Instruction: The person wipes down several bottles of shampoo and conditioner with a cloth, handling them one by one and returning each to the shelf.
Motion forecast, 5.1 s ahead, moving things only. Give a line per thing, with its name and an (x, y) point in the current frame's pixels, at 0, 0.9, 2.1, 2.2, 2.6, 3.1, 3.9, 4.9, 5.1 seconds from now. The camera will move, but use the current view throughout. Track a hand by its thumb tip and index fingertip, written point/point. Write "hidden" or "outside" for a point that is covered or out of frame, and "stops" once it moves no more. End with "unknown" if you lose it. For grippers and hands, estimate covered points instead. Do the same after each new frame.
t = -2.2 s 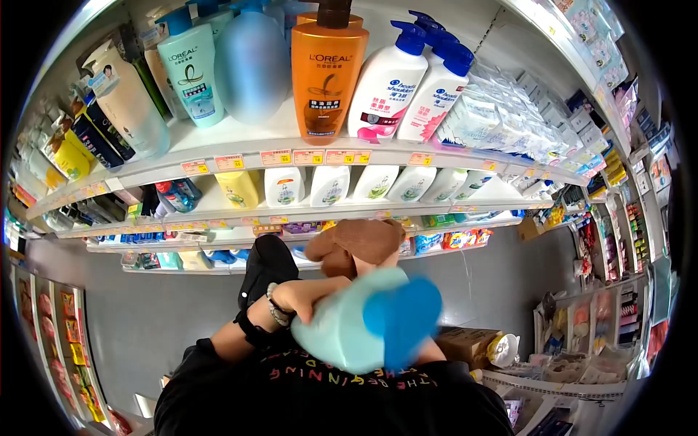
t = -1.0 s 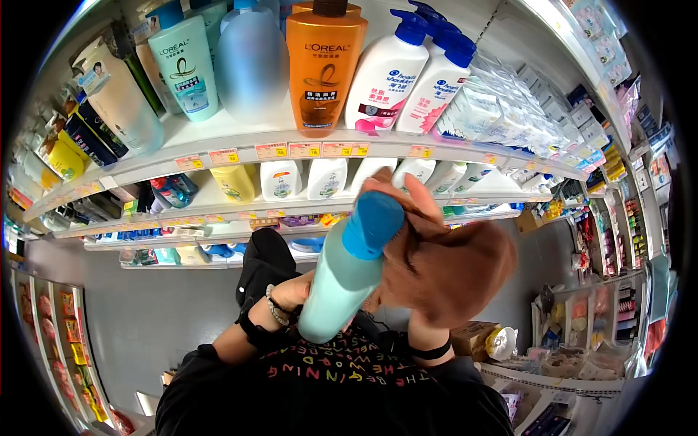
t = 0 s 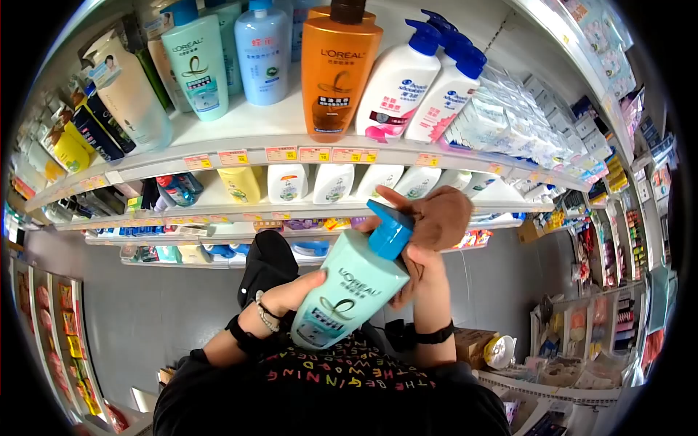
large mint L'Oreal pump bottle: (351, 286) (233, 132) (264, 70) (264, 71) (270, 70) (265, 69) (260, 67) stops
brown cloth: (438, 221) (411, 267) (428, 274) (428, 275) (417, 270) (419, 276) (413, 261) hidden hidden
left hand: (324, 270)/(357, 269) (193, 140)/(244, 117) (262, 82)/(254, 64) (275, 94)/(254, 64) (273, 106)/(266, 80) (279, 109)/(263, 75) (351, 221)/(331, 162) unknown
right hand: (410, 239)/(383, 194) (466, 241)/(454, 223) (470, 259)/(451, 242) (468, 257)/(448, 241) (454, 251)/(436, 236) (452, 257)/(435, 243) (407, 257)/(414, 236) (296, 298)/(269, 279) (295, 299)/(268, 283)

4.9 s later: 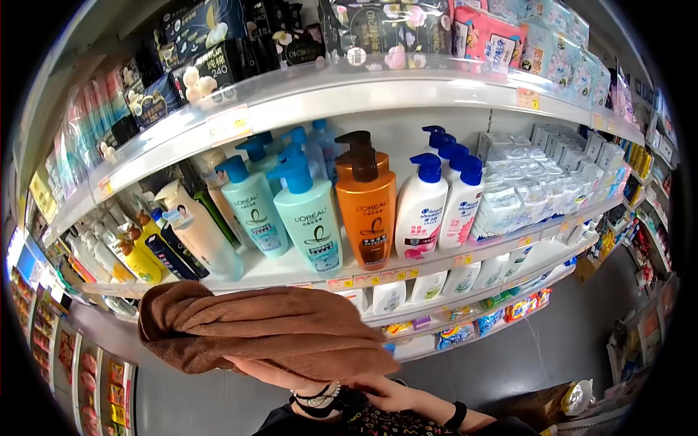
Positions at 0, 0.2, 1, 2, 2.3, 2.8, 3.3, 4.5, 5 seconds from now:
brown cloth: hidden hidden (285, 315) (307, 334) (314, 335) (325, 336) (329, 336) (342, 339) (345, 339)
right hand: (363, 392)/(339, 380) (362, 394)/(339, 383) (390, 187)/(395, 161) (371, 137)/(376, 124) (351, 137)/(351, 125) (350, 143)/(350, 131) stops

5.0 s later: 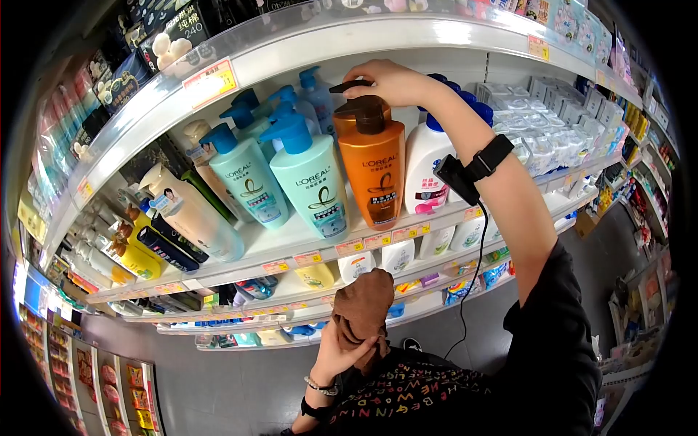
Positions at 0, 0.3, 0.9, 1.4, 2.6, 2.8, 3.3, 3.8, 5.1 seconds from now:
brown cloth: (363, 308) (361, 310) (363, 309) (356, 304) (464, 310) (456, 310) (453, 312) (447, 312) (436, 314)
left hand: (375, 335)/(356, 306) (373, 336)/(354, 307) (373, 338)/(355, 309) (371, 336)/(349, 297) (311, 193)/(301, 181) (311, 194)/(307, 182) (327, 198)/(313, 183) stops
right hand: (345, 93)/(346, 77) (347, 95)/(345, 81) (348, 93)/(345, 80) (462, 226)/(450, 185) (478, 303)/(482, 288) (469, 306)/(471, 287) (465, 307)/(467, 289) (461, 307)/(462, 289) (452, 309)/(450, 289)

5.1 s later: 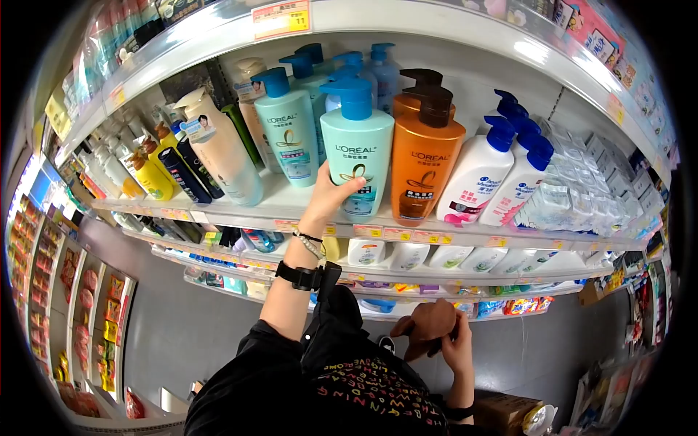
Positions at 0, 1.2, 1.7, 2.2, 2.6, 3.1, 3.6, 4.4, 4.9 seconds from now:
brown cloth: (426, 327) (433, 330) (501, 311) (471, 318) (470, 344) (475, 320) (490, 361) (524, 319) (511, 329)
mint L'Oreal pump bottle: (288, 131) (288, 146) (342, 275) (404, 324) (410, 355) (423, 354) (436, 353) (435, 337) (436, 339)
left hand: (362, 175)/(356, 157) (316, 163)/(279, 148) (366, 309)/(339, 270) (430, 338)/(426, 303) (410, 370)/(439, 324) (418, 378)/(446, 315) (393, 392)/(440, 355) (413, 365)/(443, 310) (415, 357)/(443, 310)
right hand: (443, 327)/(449, 308) (449, 331)/(456, 313) (482, 309)/(515, 284) (457, 329)/(497, 276) (452, 322)/(462, 304) (453, 333)/(505, 273) (474, 360)/(452, 366) (505, 360)/(524, 317) (529, 315)/(515, 294)

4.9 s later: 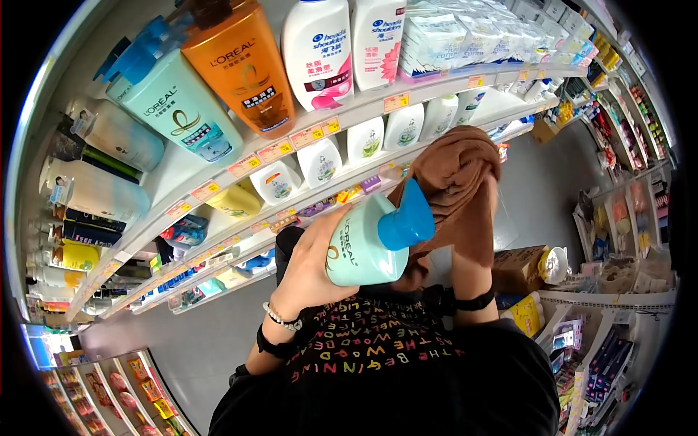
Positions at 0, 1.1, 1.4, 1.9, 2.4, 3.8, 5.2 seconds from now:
brown cloth: (456, 191) (458, 181) (408, 226) (418, 231) (427, 213) (409, 195) (388, 207)
mint L'Oreal pump bottle: (369, 242) (371, 241) (364, 195) (348, 228) (360, 260) (346, 230) (314, 238)
left hand: (359, 272)/(353, 206) (366, 282)/(355, 205) (372, 265)/(349, 201) (365, 271)/(331, 198) (342, 321)/(376, 259) (372, 272)/(324, 197) (334, 269)/(271, 222)
right hand: (470, 166)/(438, 147) (502, 186)/(489, 151) (375, 289)/(370, 248) (385, 233)/(385, 208) (386, 216)/(384, 196) (374, 231)/(395, 168) (389, 211)/(386, 196)

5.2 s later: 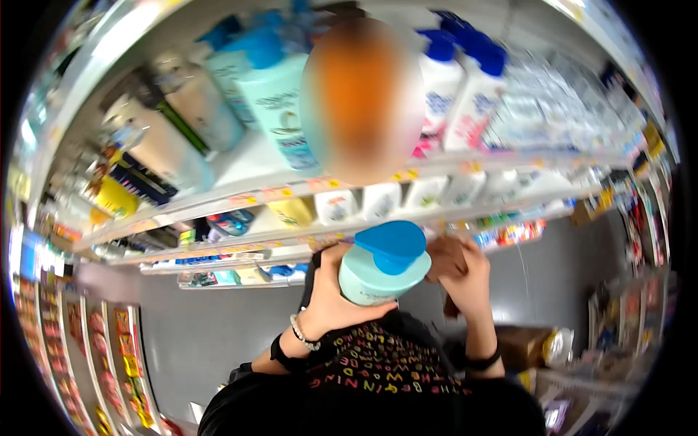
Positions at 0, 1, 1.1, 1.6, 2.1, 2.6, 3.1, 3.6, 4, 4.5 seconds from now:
brown cloth: (445, 259) (446, 297) (448, 297) (448, 295) (463, 297) (442, 289) (446, 289) (434, 288) (423, 281) hidden
mint L'Oreal pump bottle: (382, 269) (225, 115) (228, 113) (234, 110) (222, 115) (225, 116) (224, 117) (225, 115) (192, 153) (337, 288)
left hand: (389, 300)/(348, 244) (241, 112)/(204, 97) (245, 112)/(211, 95) (248, 113)/(216, 95) (239, 118)/(206, 101) (230, 133)/(197, 110) (229, 131)/(192, 109) (251, 128)/(225, 115) (223, 156)/(193, 158) (321, 309)/(303, 258)
right hand: (444, 262)/(446, 250) (466, 280)/(473, 274) (465, 279)/(471, 271) (458, 283)/(460, 271) (466, 283)/(469, 274) (452, 276)/(460, 270) (449, 277)/(455, 267) (438, 273)/(445, 264) (422, 281)/(435, 244) (347, 326)/(319, 251)

